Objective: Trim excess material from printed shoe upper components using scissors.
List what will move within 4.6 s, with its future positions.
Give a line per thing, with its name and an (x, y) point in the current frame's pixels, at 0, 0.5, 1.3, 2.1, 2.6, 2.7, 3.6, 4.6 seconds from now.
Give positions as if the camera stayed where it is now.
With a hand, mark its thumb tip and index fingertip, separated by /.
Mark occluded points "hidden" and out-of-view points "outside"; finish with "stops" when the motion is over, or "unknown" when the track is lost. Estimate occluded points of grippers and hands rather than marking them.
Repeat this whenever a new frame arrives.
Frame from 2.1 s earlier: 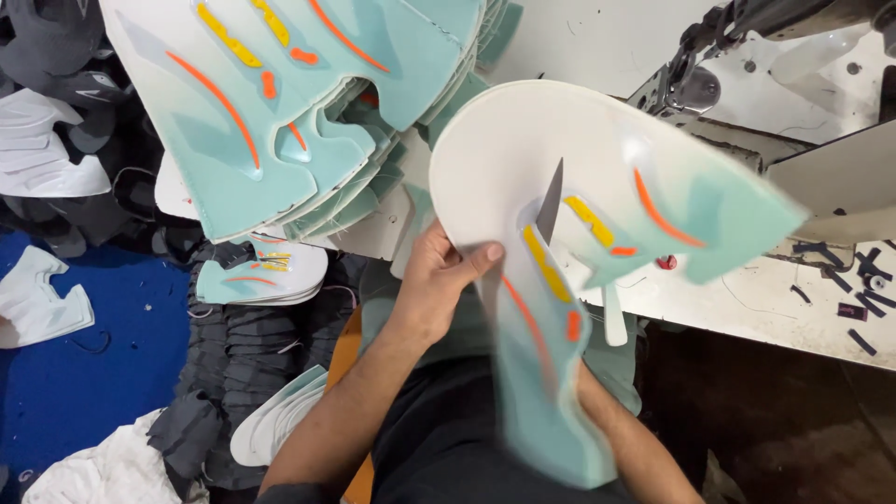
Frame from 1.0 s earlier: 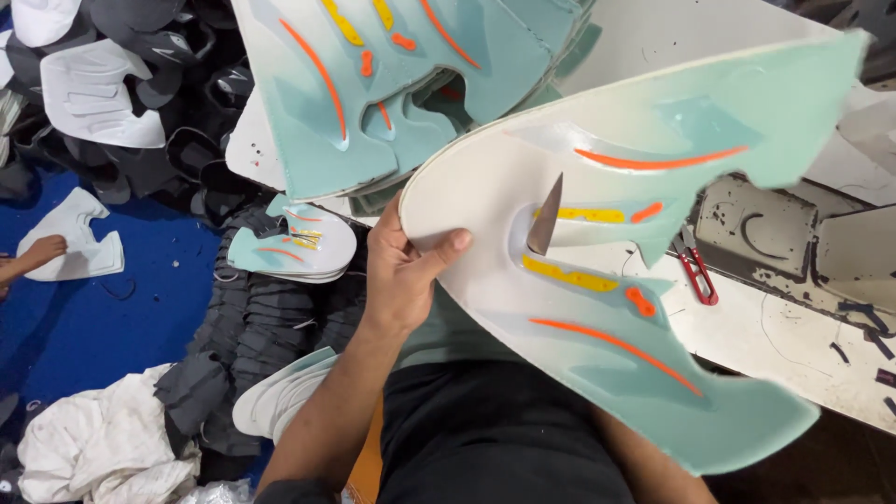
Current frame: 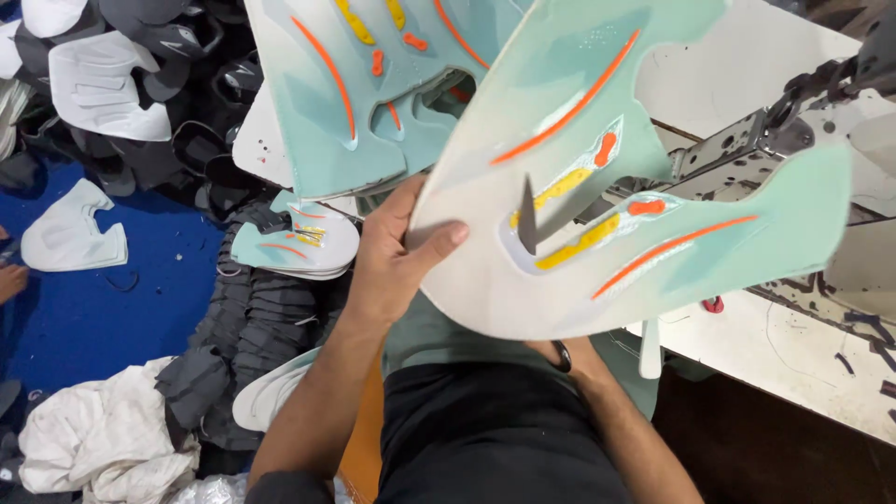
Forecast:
large black-handled scissors: (529, 231) (531, 231) (546, 224) (558, 235) (560, 240) (556, 240) (553, 253) (542, 256)
mint and white shoe upper: (574, 210) (568, 193) (551, 190) (548, 221) (560, 251) (558, 251) (538, 267) (537, 253)
left hand: (466, 232)/(461, 185) (474, 229)/(466, 182) (491, 244)/(478, 209) (503, 242)/(505, 216) (507, 256)/(513, 231) (506, 257)/(512, 235) (492, 253)/(495, 228) (486, 260)/(478, 227)
right hand: (522, 325)/(522, 299) (539, 311)/(532, 283) (558, 311)/(549, 288) (572, 316)/(560, 296) (577, 318)/(563, 300) (577, 319)/(563, 301) (579, 326)/(563, 310) (545, 303)/(535, 281)

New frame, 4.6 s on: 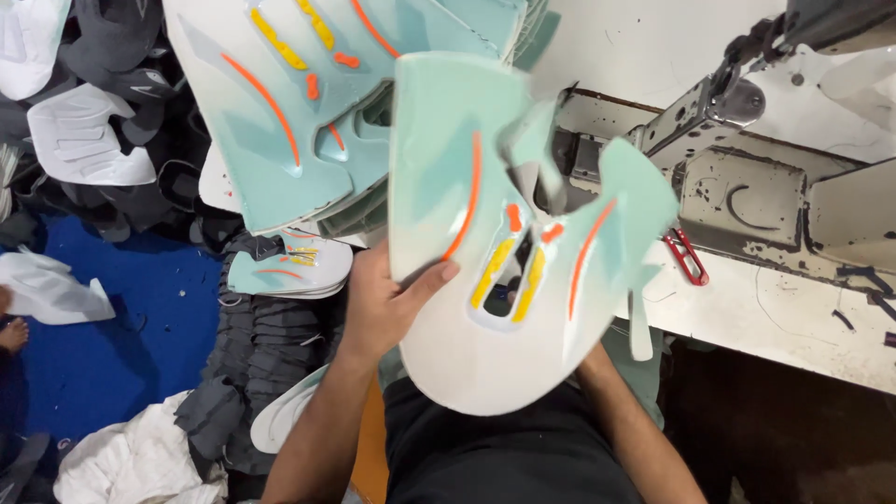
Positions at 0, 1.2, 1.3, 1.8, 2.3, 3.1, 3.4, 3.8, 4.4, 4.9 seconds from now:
large black-handled scissors: (524, 252) (530, 229) (528, 230) (552, 227) (556, 243) (521, 260) (524, 254) (536, 264) (541, 274) (537, 278)
mint and white shoe upper: (511, 252) (14, 226) (117, 234) (342, 295) stops
mint and white shoe upper: (308, 70) (308, 70) (308, 70) (308, 70) (314, 62) (460, 152) (465, 160) (485, 175) (500, 185) (515, 195)
left hand: (453, 269)/(443, 237) (57, 272)/(24, 277) (156, 274)/(133, 285) (68, 207)/(56, 185) (295, 115)/(183, 92) (432, 239)/(378, 191) (443, 243)/(391, 196) (454, 254)/(417, 211) (459, 260)/(428, 216) (448, 246)/(431, 202)
right hand: (532, 298)/(521, 277) (510, 271)/(513, 290) (512, 270)/(515, 291) (531, 263)/(533, 286) (534, 280)/(535, 305) (500, 345)/(495, 309) (508, 337)/(505, 314) (507, 325)/(503, 295) (514, 314)/(512, 305) (520, 328)/(519, 316)

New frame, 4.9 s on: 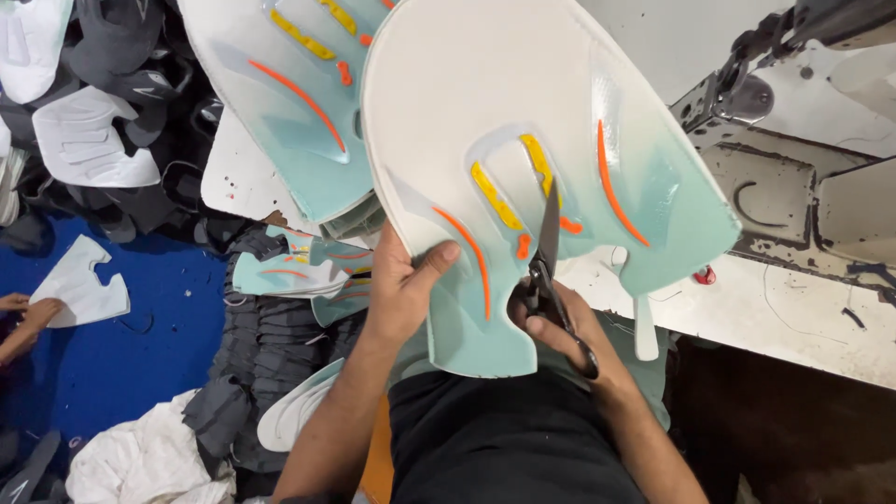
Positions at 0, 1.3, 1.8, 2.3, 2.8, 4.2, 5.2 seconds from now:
large black-handled scissors: (543, 273) (538, 277) (543, 273) (546, 284) (554, 267) (525, 203) (517, 210)
mint and white shoe upper: (521, 189) (532, 218) (538, 218) (537, 211) (552, 240) (551, 217) (549, 223)
left hand: (452, 243)/(434, 198) (458, 222)/(443, 186) (469, 229)/(459, 198) (474, 192)/(456, 151) (491, 207)/(482, 162) (450, 263)/(443, 229) (428, 252)/(402, 208)
right hand: (527, 325)/(525, 312) (526, 331)/(517, 317) (520, 321)/(526, 322) (529, 325)/(526, 326) (533, 328)/(526, 300) (533, 291)/(529, 278) (493, 300)/(491, 285)

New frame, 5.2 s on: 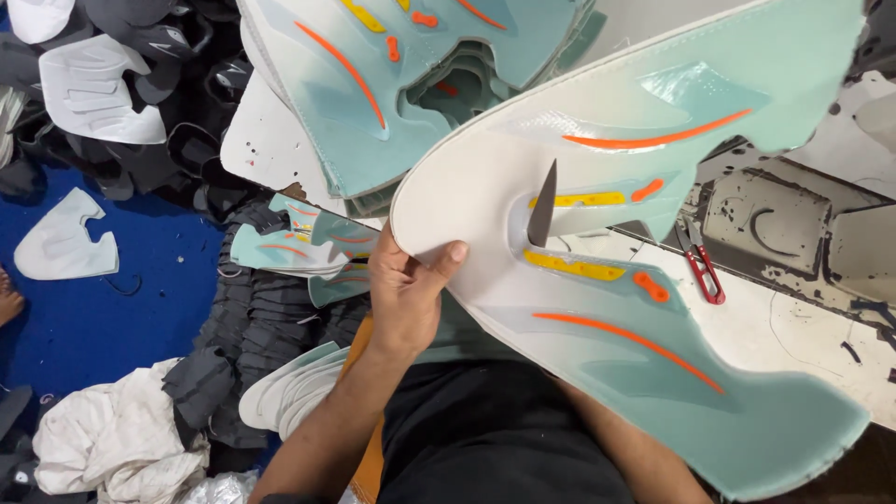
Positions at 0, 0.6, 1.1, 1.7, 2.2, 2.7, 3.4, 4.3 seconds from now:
large black-handled scissors: (540, 220) (538, 225) (540, 229) (553, 219) (553, 224) (548, 224) (546, 228) (556, 254)
mint and white shoe upper: (588, 235) (588, 232) (582, 220) (572, 178) (552, 185) (545, 206) (540, 220) (547, 274)
left hand: (463, 249)/(441, 203) (468, 265)/(457, 221) (485, 265)/(476, 219) (502, 270)/(494, 230) (486, 240)/(472, 204) (490, 247)/(478, 209) (496, 244)/(494, 217) (487, 255)/(491, 229)
right hand: (506, 306)/(503, 291) (513, 319)/(512, 299) (525, 323)/(532, 290) (530, 317)/(536, 285) (561, 315)/(565, 290) (568, 311)/(570, 290) (575, 310)/(575, 292) (594, 314)/(589, 297)

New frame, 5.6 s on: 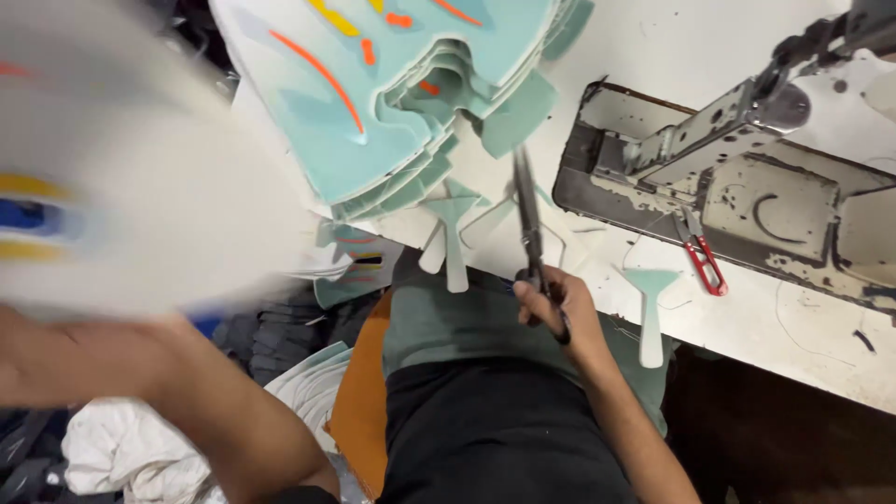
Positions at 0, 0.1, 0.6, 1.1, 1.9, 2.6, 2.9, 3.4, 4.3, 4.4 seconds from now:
large black-handled scissors: (533, 245) (540, 230) (554, 231) (553, 240) (530, 246) (544, 254) (547, 272) (537, 270) (530, 263) (530, 276)
mint and white shoe upper: (98, 196) (38, 181) (335, 262) stops
mint and white shoe upper: (371, 49) (371, 49) (371, 49) (360, 31) (484, 145) (500, 166) (518, 185) (514, 186) (517, 190) (519, 195)
left hand: (74, 240)/(18, 231) outside (197, 206)/(179, 205) (333, 97)/(209, 31) (452, 237)/(447, 213) (473, 252)/(471, 224) (469, 257)/(472, 233) (445, 244)/(450, 217) (444, 205)/(413, 156) (450, 204)/(413, 151)
right hand: (514, 287)/(519, 293) (519, 278)/(522, 288) (536, 271)/(535, 287) (531, 280)/(528, 293) (510, 333)/(508, 293) (513, 314)/(511, 299) (526, 302)/(525, 302) (538, 329)/(538, 322) (521, 320)/(521, 319) (519, 328)/(508, 332)

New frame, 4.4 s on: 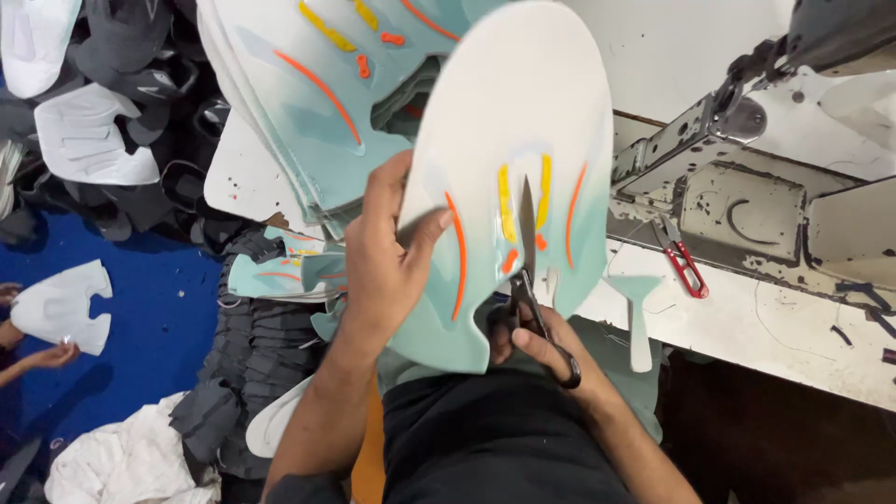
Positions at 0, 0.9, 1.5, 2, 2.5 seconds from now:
large black-handled scissors: (526, 277) (531, 278) (554, 253) hidden hidden
mint and white shoe upper: (515, 196) (525, 216) (556, 254) (564, 231) (552, 207)
left hand: (445, 207)/(407, 154) (461, 187)/(435, 143) (493, 219)/(484, 175) (455, 226)/(452, 193) (433, 254)/(423, 215)
right hand: (517, 331)/(505, 335) (514, 320)/(513, 318) (519, 307)/(521, 282) unknown

